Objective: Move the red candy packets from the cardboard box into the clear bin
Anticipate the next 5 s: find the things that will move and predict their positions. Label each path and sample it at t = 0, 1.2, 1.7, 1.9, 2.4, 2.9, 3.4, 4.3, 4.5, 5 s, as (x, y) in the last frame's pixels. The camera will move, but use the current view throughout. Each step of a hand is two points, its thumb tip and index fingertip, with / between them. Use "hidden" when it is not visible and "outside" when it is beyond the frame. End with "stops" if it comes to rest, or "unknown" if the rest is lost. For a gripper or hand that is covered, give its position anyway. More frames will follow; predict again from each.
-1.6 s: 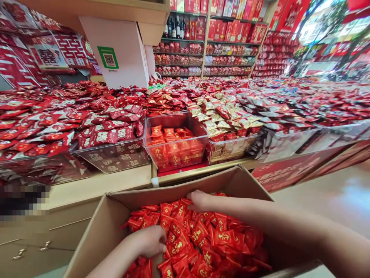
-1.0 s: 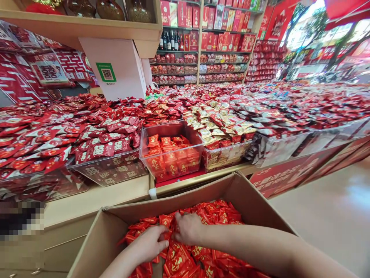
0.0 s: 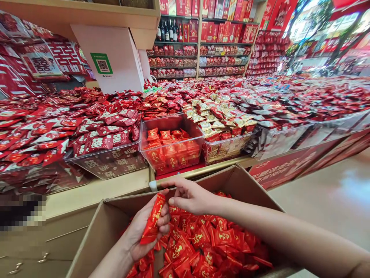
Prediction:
red candy packet: (153, 219) (173, 210) (171, 203) (173, 192) hidden hidden hidden hidden hidden hidden
red candy packet: hidden hidden hidden hidden hidden hidden hidden (180, 207) (183, 207) (181, 198)
left hand: (166, 204)/(169, 197) (168, 198)/(174, 197) (174, 207)/(175, 207) (159, 194)/(168, 197) (167, 203)/(172, 206) (172, 207)/(175, 215) (171, 223)/(175, 219) (188, 218)/(188, 214) (185, 216)/(189, 213) (173, 201)/(179, 192)
right hand: (169, 203)/(162, 191) (180, 219)/(180, 217) (176, 216)/(179, 209) (176, 192)/(182, 189) (171, 144)/(172, 141) (169, 151)/(170, 147) (195, 190)/(192, 193) (183, 200)/(184, 202) (183, 198)/(185, 201) (185, 187)/(187, 192)

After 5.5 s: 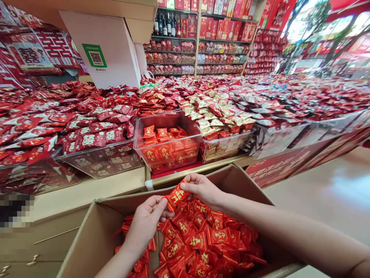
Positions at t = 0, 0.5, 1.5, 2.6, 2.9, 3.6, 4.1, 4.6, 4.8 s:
red candy packet: hidden hidden hidden hidden hidden (176, 207) (190, 125) (189, 131) (185, 131)
left hand: (168, 200)/(170, 198) (174, 203)/(170, 192) (168, 207)/(169, 197) (169, 209)/(171, 202) (168, 211)/(171, 205) (172, 206)/(171, 203) (153, 172)/(157, 162) (183, 140)/(183, 139) (181, 142)/(182, 140)
right hand: (182, 185)/(185, 186) (182, 185)/(185, 186) (175, 138)/(173, 139) (203, 212)/(204, 215) (183, 234)/(184, 216) (179, 190)/(177, 203) (199, 119)/(192, 120) (191, 129)/(186, 131) (190, 131)/(184, 132)

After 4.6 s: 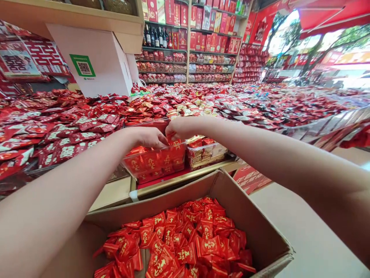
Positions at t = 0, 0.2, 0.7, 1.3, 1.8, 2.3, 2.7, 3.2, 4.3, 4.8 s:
red candy packet: hidden hidden hidden hidden hidden hidden hidden hidden (152, 216) (132, 206)
left hand: (168, 150)/(170, 149) (167, 152)/(169, 149) (162, 152)/(160, 153) (164, 152)/(162, 153) (152, 152)/(159, 150) (156, 150)/(159, 145) (153, 144)/(157, 141) (148, 209)/(152, 203) unknown
right hand: (176, 139)/(171, 141) (175, 141)/(170, 141) (178, 144)/(173, 144) (179, 142)/(175, 144) (170, 139)/(166, 138) (167, 144)/(164, 145) (165, 140)/(162, 143) unknown

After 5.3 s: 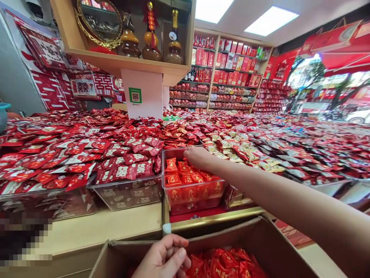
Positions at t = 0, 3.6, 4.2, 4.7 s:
left hand: (188, 248)/(188, 248) outside/(174, 268) (196, 264)/(195, 263) (197, 251)/(205, 246)
right hand: (190, 157)/(189, 159) outside outside/(204, 272) (211, 248)/(204, 250)

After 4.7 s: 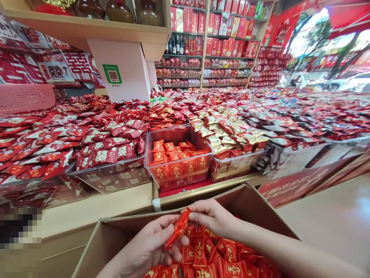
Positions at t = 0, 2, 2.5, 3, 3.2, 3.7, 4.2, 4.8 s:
red candy packet: hidden hidden hidden hidden (187, 231) (183, 224) (188, 219) (174, 222)
left hand: (175, 220)/(185, 216) (175, 230)/(179, 226) (169, 256)/(173, 244) unknown
right hand: (190, 216)/(185, 219) (173, 161)/(171, 159) (165, 165)/(164, 167) (201, 259)/(196, 253) (192, 243)/(190, 238) (190, 225)/(190, 225) (190, 232)/(189, 222) (191, 240)/(185, 239)

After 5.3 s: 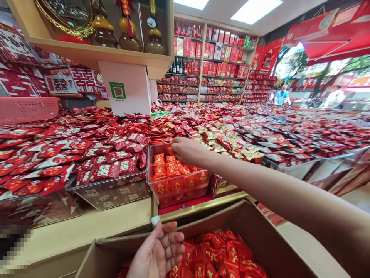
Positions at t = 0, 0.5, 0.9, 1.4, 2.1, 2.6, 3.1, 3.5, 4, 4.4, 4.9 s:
red candy packet: hidden hidden hidden hidden (189, 258) (189, 244) (193, 235) (187, 238) (185, 238) (181, 186) (178, 158)
left hand: (164, 224)/(176, 225) (166, 227)/(179, 233) (181, 243)/(185, 250) unknown
right hand: (176, 152)/(175, 154) (179, 161)/(176, 160) (181, 158)/(179, 158) (171, 236)/(162, 242) (192, 269)/(191, 265) (194, 245)/(193, 241) (200, 232)/(200, 220) (198, 240)/(195, 223) (200, 250)/(198, 249) (185, 152)/(184, 154) (184, 157)/(184, 159)

